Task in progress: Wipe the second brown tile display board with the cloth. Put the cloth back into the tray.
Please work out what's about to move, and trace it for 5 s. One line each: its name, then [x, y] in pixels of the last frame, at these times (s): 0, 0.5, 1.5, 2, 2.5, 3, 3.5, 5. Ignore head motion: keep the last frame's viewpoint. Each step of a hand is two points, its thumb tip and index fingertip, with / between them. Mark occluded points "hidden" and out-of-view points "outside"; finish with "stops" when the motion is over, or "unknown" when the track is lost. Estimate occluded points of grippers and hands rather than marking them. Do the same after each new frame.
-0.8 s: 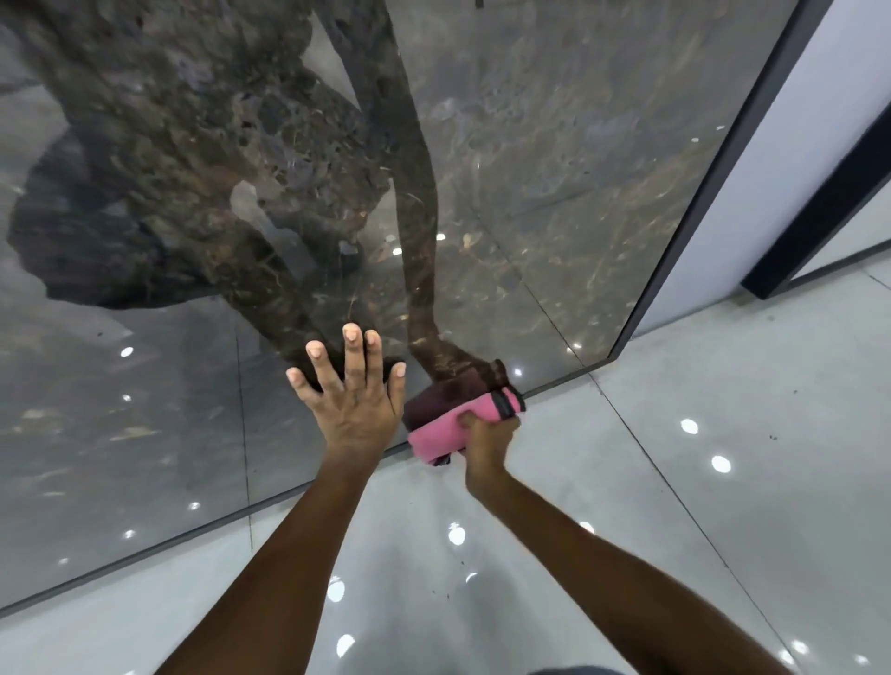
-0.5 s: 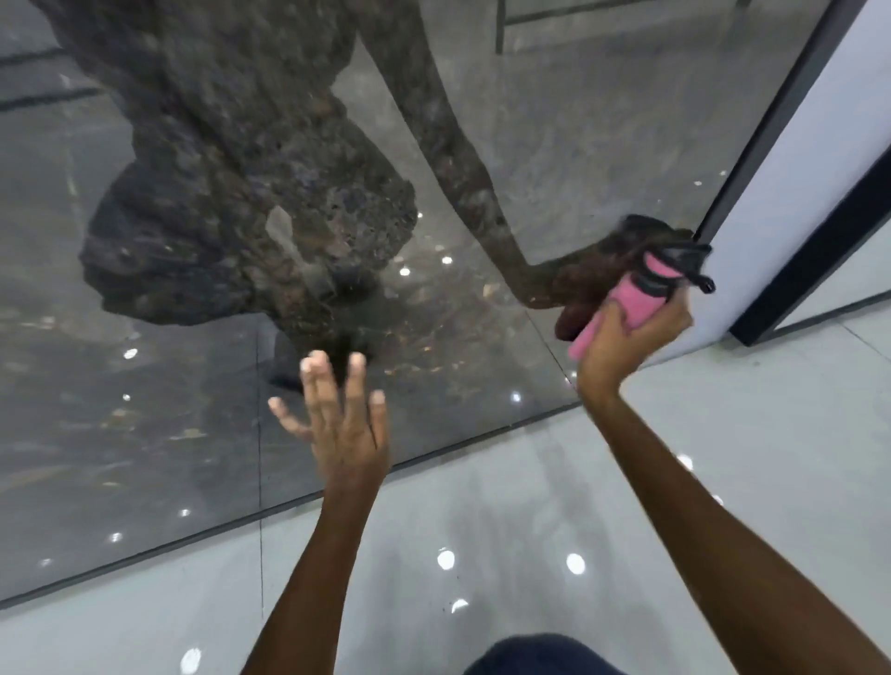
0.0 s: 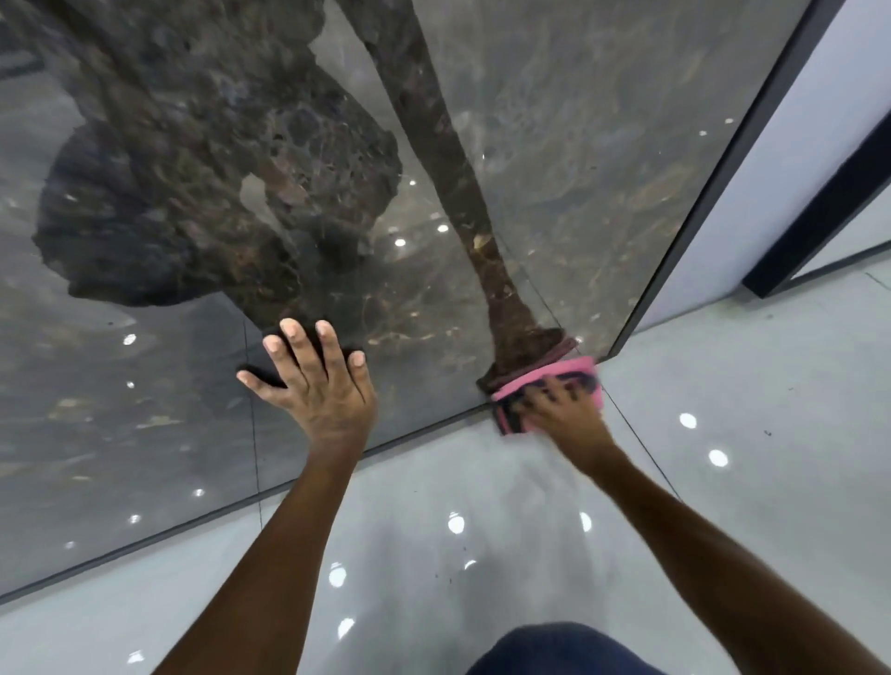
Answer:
pink cloth with black stripes: [546, 390] [464, 421] [824, 166] hidden hidden hidden hidden hidden
left hand: [354, 352]/[309, 322] [354, 354]/[312, 324] [192, 229]/[290, 271] unknown
right hand: [556, 406]/[530, 392] [454, 411]/[478, 396] unknown

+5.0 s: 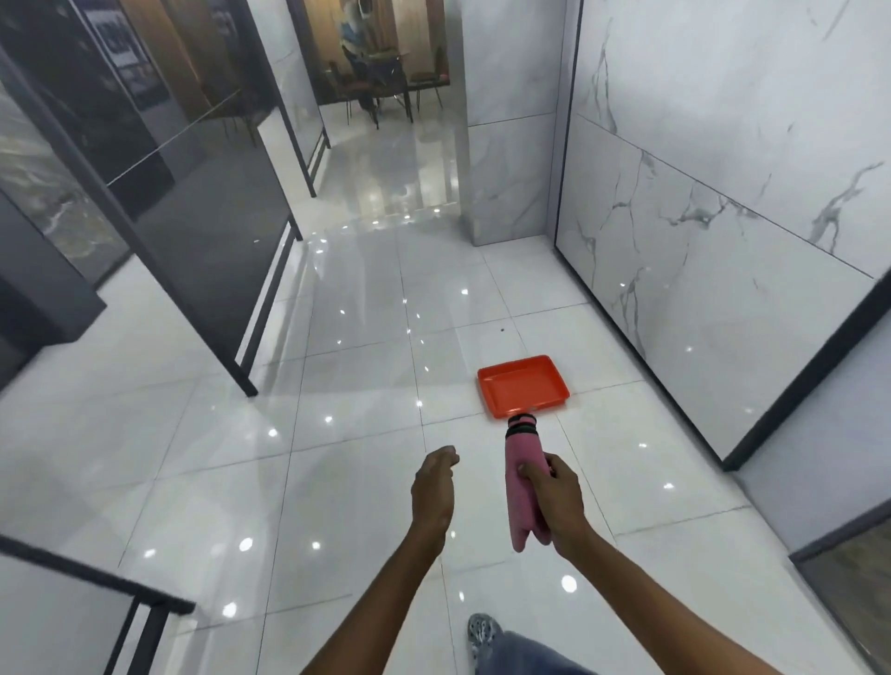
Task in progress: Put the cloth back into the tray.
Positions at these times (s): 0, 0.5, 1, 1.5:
pink cloth with black stripes: [525, 479] [433, 326] [435, 274] [472, 273]
left hand: [446, 445]/[454, 441] [385, 306]/[391, 305] [404, 246]/[411, 254] [451, 226]/[456, 234]
right hand: [521, 458]/[519, 455] [435, 316]/[437, 319] [438, 271]/[438, 269] [472, 269]/[482, 271]

